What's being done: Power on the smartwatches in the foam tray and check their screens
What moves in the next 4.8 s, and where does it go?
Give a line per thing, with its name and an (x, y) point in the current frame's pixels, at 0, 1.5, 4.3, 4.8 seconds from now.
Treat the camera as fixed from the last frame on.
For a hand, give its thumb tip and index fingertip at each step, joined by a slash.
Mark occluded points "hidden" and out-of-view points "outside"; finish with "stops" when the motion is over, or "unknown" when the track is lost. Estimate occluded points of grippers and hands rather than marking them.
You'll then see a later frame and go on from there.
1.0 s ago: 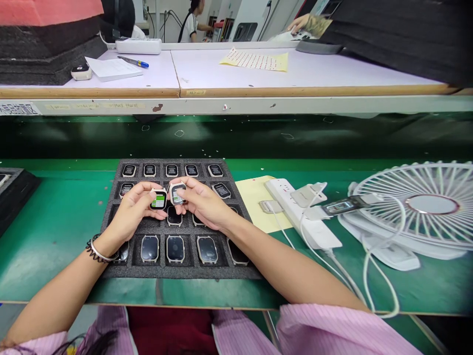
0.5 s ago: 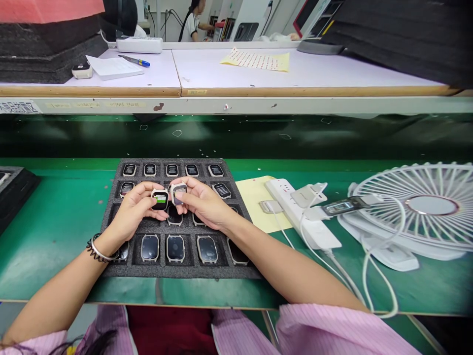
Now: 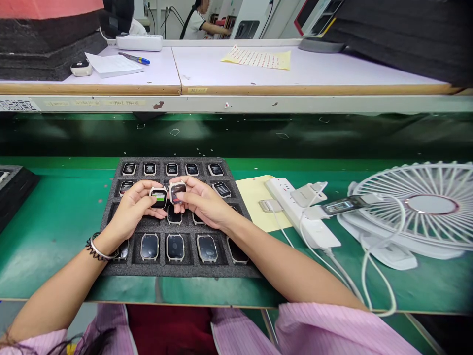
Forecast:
silver smartwatch: (158, 198) (124, 195) hidden hidden
left hand: (161, 197)/(160, 189) (163, 233)/(136, 142) unknown

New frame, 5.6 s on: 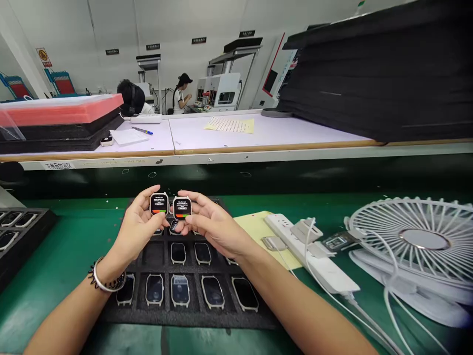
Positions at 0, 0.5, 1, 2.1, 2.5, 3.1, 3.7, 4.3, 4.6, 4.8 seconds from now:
silver smartwatch: (159, 204) (169, 209) (170, 211) (169, 208) (167, 208) (157, 164) (144, 80) (149, 165) (153, 210) (152, 217)
silver smartwatch: (183, 207) (187, 208) (188, 209) (184, 208) (182, 208) (180, 162) (191, 76) (181, 162) (172, 207) (170, 216)
left hand: (169, 212)/(160, 187) (171, 216)/(170, 195) (171, 213)/(172, 198) (171, 217)/(169, 195) (173, 218)/(167, 195) (155, 171)/(158, 143) (166, 117)/(146, 30) (169, 179)/(151, 140) (163, 217)/(155, 193) (163, 219)/(155, 204)
right hand: (182, 218)/(177, 194) (186, 217)/(182, 198) (184, 215)/(182, 199) (188, 202)/(181, 198) (184, 218)/(179, 198) (183, 150)/(175, 149) (199, 96)/(185, 44) (182, 181)/(175, 142) (174, 218)/(168, 195) (171, 220)/(167, 205)

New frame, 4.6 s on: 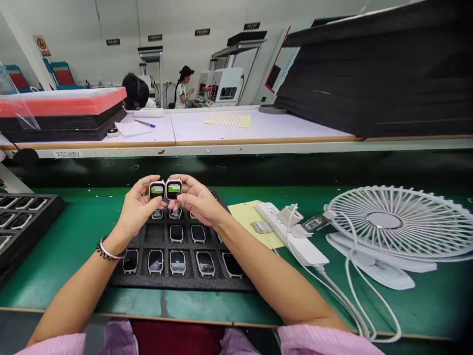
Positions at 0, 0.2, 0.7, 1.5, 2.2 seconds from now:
silver smartwatch: (157, 191) (156, 200) (158, 204) (151, 225) (154, 227)
silver smartwatch: (174, 189) (171, 198) (174, 202) (174, 223) (173, 222)
left hand: (165, 197)/(159, 178) (165, 201)/(158, 189) (163, 204)/(159, 193) (155, 220)/(153, 210) (154, 219)/(154, 212)
right hand: (175, 198)/(170, 179) (173, 200)/(168, 189) (171, 203)/(170, 194) (175, 225)/(170, 213) (172, 223)/(168, 213)

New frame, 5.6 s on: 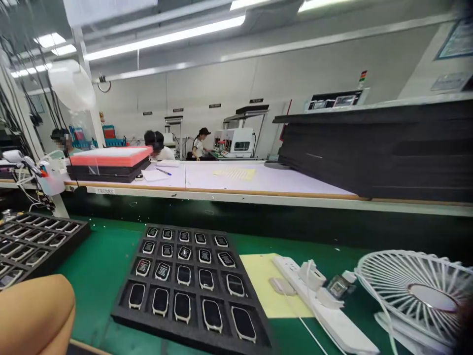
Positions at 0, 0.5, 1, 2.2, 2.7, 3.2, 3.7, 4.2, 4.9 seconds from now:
black foam tray of smartwatches: (186, 278) (186, 278) (175, 258) stops
silver smartwatch: (184, 275) (184, 275) (184, 275) (169, 222) (166, 240) (166, 244) (166, 243) (169, 247) (168, 241)
silver smartwatch: (206, 279) (206, 279) (206, 279) (188, 226) (181, 241) (179, 243) (179, 243) (181, 248) (183, 244)

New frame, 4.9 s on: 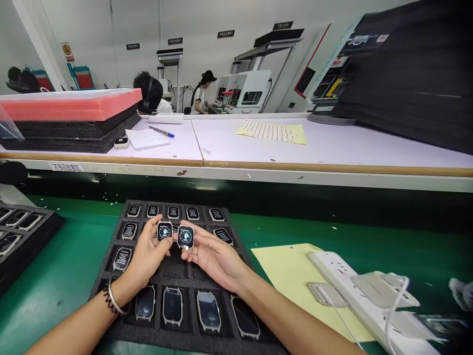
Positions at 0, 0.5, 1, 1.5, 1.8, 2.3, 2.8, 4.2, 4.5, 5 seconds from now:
left hand: (175, 236)/(164, 216) (173, 233)/(170, 224) (176, 232)/(173, 224) (174, 232)/(172, 224) (175, 237)/(172, 224) (175, 239)/(171, 224) (174, 237)/(166, 220) (175, 245)/(174, 227) stops
right hand: (193, 233)/(180, 221) (192, 235)/(186, 227) (190, 234)/(185, 227) (190, 238)/(186, 227) (190, 239)/(185, 226) (190, 246)/(185, 223) (186, 244)/(179, 224) (186, 251)/(178, 235) stops

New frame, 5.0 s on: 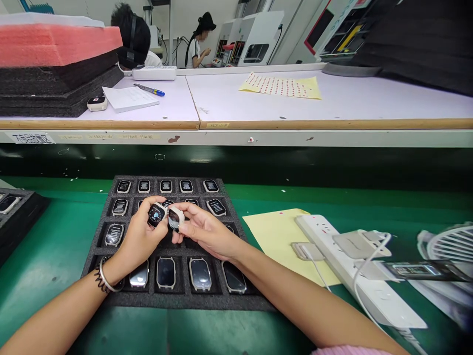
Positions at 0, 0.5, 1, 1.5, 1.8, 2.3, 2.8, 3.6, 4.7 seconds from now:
silver smartwatch: (156, 215) (157, 214) (155, 215) (162, 206) (162, 210) (164, 214) stops
silver smartwatch: (175, 218) (175, 217) (176, 219) (183, 208) stops
left hand: (167, 218)/(165, 201) (167, 218)/(164, 200) (165, 217)/(163, 202) (163, 205)/(159, 190) (166, 210)/(161, 197) (167, 215)/(164, 204) (170, 214)/(164, 203) (167, 213)/(167, 204) (171, 214)/(167, 202)
right hand: (179, 227)/(170, 211) (179, 225)/(170, 210) (179, 226)/(169, 209) (186, 210)/(179, 198) (183, 215)/(177, 199) (181, 214)/(176, 203) (180, 219)/(176, 203) (183, 210)/(180, 202) (182, 216)/(178, 198)

